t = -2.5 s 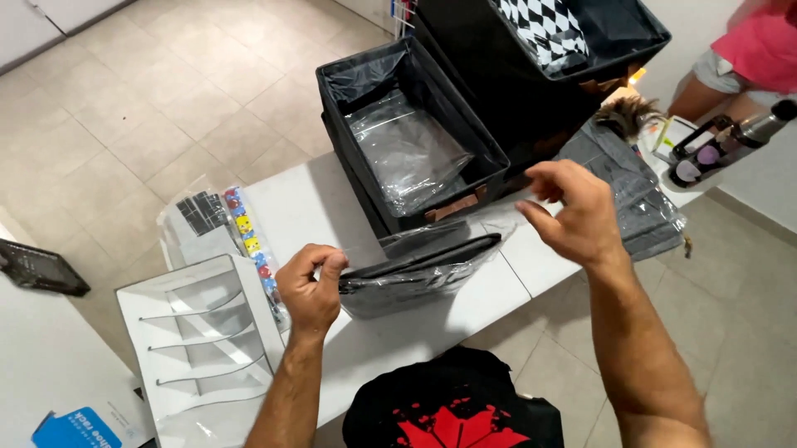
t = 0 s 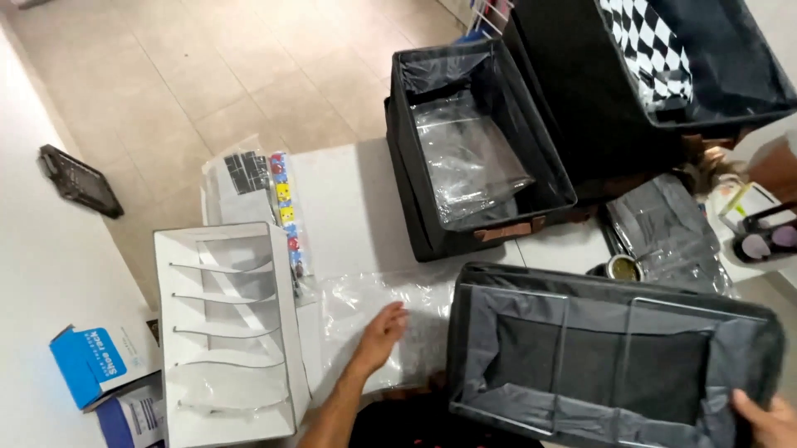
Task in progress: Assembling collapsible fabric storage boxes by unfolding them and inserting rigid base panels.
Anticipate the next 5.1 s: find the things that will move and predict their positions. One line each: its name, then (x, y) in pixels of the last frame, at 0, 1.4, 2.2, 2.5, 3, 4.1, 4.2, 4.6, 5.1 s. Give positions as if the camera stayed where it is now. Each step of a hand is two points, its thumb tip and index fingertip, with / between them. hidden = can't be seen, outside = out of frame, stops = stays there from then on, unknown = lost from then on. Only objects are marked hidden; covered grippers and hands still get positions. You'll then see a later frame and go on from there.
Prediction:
dark gray fabric storage box with wire supports: hidden (424, 321) (417, 318) (412, 317) (419, 325) (413, 322) (413, 323) (408, 322) (419, 327)
left hand: (400, 320)/(396, 303) (333, 320)/(333, 310) (318, 324)/(315, 308) (396, 329)/(401, 314) (376, 337)/(373, 340) (356, 313)/(359, 293) (355, 312)/(359, 292) (346, 316)/(352, 289) (368, 326)/(370, 314)

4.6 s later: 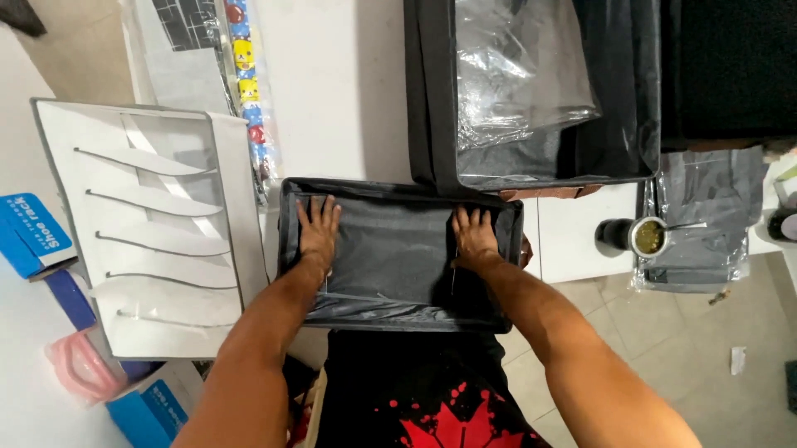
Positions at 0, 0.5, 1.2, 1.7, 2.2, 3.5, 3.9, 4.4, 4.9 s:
dark gray fabric storage box with wire supports: (400, 255) (410, 256) (409, 249) (406, 247) (402, 255) (416, 243) (414, 244) (410, 250) (409, 254)
left hand: (329, 240)/(340, 208) (354, 247)/(358, 233) (330, 276)/(347, 229) (341, 252)/(341, 231) (335, 242)/(342, 201) (337, 259)/(344, 229) (342, 277)/(336, 281) (339, 286)/(337, 278) (341, 263)/(339, 259)
right hand: (452, 266)/(454, 215) (453, 256)/(459, 220) (457, 288)/(451, 239) (458, 261)/(458, 243) (462, 267)/(454, 210) (470, 285)/(468, 254) (466, 284)/(466, 286) (468, 291)/(465, 288) (471, 290)/(467, 283)

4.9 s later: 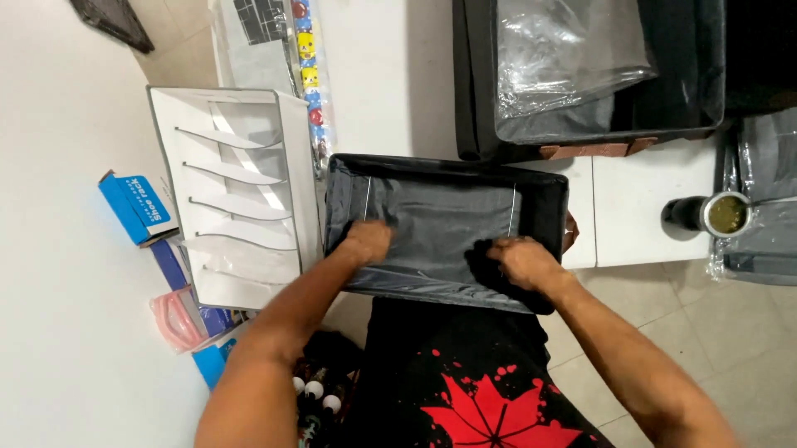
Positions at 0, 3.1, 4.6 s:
dark gray fabric storage box with wire supports: (446, 233) outside (617, 347)
right hand: (507, 268)/(504, 262) (700, 72)/(715, 50) outside

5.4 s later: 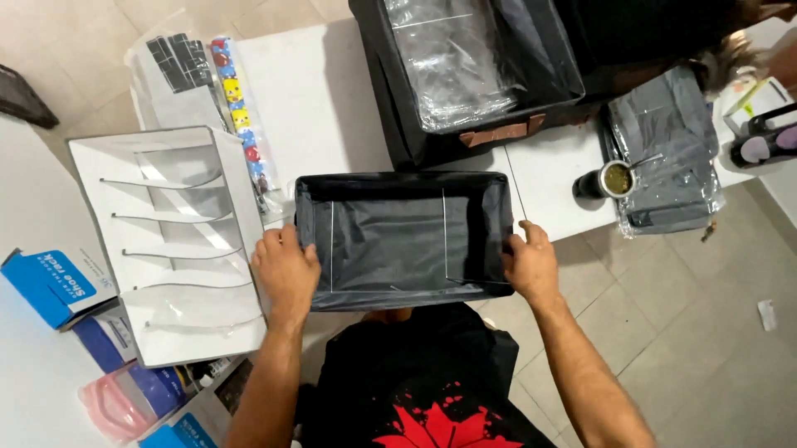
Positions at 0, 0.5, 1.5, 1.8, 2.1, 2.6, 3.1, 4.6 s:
dark gray fabric storage box containing clear plastic: (479, 62) (479, 62) (479, 62) (479, 62) (479, 62) (479, 62) (479, 62) (450, 236)
left hand: (309, 250)/(292, 233) (340, 239)/(336, 196) (328, 216)/(326, 202) (329, 218)/(327, 204) (329, 217)/(324, 204) (331, 216)/(328, 201) (346, 216)/(341, 200) (284, 196)/(287, 191)
right hand: (507, 256)/(511, 243) (430, 232)/(428, 199) (463, 274)/(471, 277) (456, 248)/(448, 222) (463, 245)/(461, 201) (465, 233)/(462, 202) (447, 234)/(450, 222) (582, 293)/(577, 279)

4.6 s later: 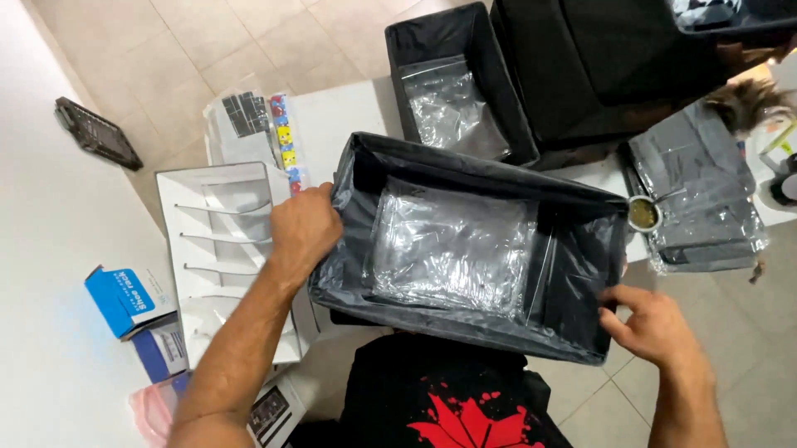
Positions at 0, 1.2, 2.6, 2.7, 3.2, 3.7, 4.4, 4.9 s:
dark gray fabric storage box containing clear plastic: (467, 246) (455, 258) (469, 262) (470, 263) (472, 263) (469, 263) (464, 260) (461, 262)
left hand: (323, 209)/(326, 206) (400, 254)/(398, 249) (401, 279)/(398, 278) (403, 277)/(401, 275) (399, 257)/(399, 252) (381, 233)/(385, 219) (371, 230)/(374, 208) (363, 227)/(371, 208)
right hand: (606, 314)/(601, 300) (574, 278)/(569, 273) (446, 227)/(436, 214) (430, 232)/(415, 220) (445, 181)/(455, 175) (450, 172)/(459, 174) stops

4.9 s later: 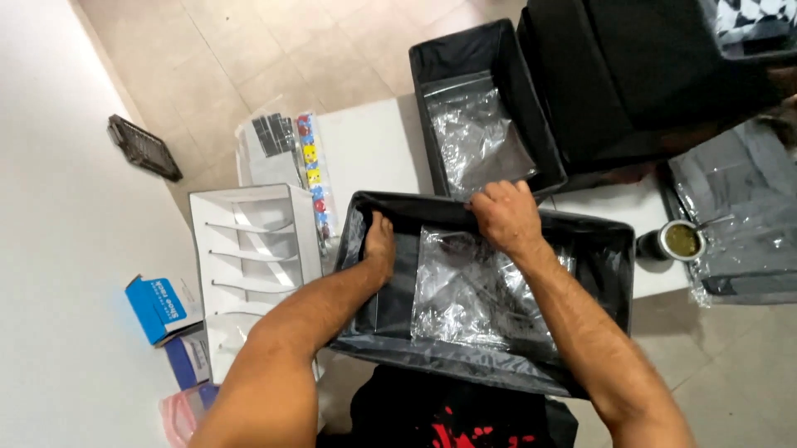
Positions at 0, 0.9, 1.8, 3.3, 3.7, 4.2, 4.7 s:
dark gray fabric storage box with wire supports: hidden hidden (431, 263) (431, 263) (431, 263) (435, 279) (435, 272)
dark gray fabric storage box containing clear plastic: (482, 292) (485, 293) (460, 279) (343, 110) (356, 96) (356, 118) (364, 143)
left hand: (383, 256)/(392, 235) (379, 335)/(379, 331) (358, 290)/(332, 259) (346, 174)/(333, 170) (369, 135)/(344, 145) (386, 162)/(371, 174) (475, 303)/(474, 286)
right hand: (470, 204)/(481, 209) (473, 201)/(479, 204) (580, 294)/(601, 290) unknown

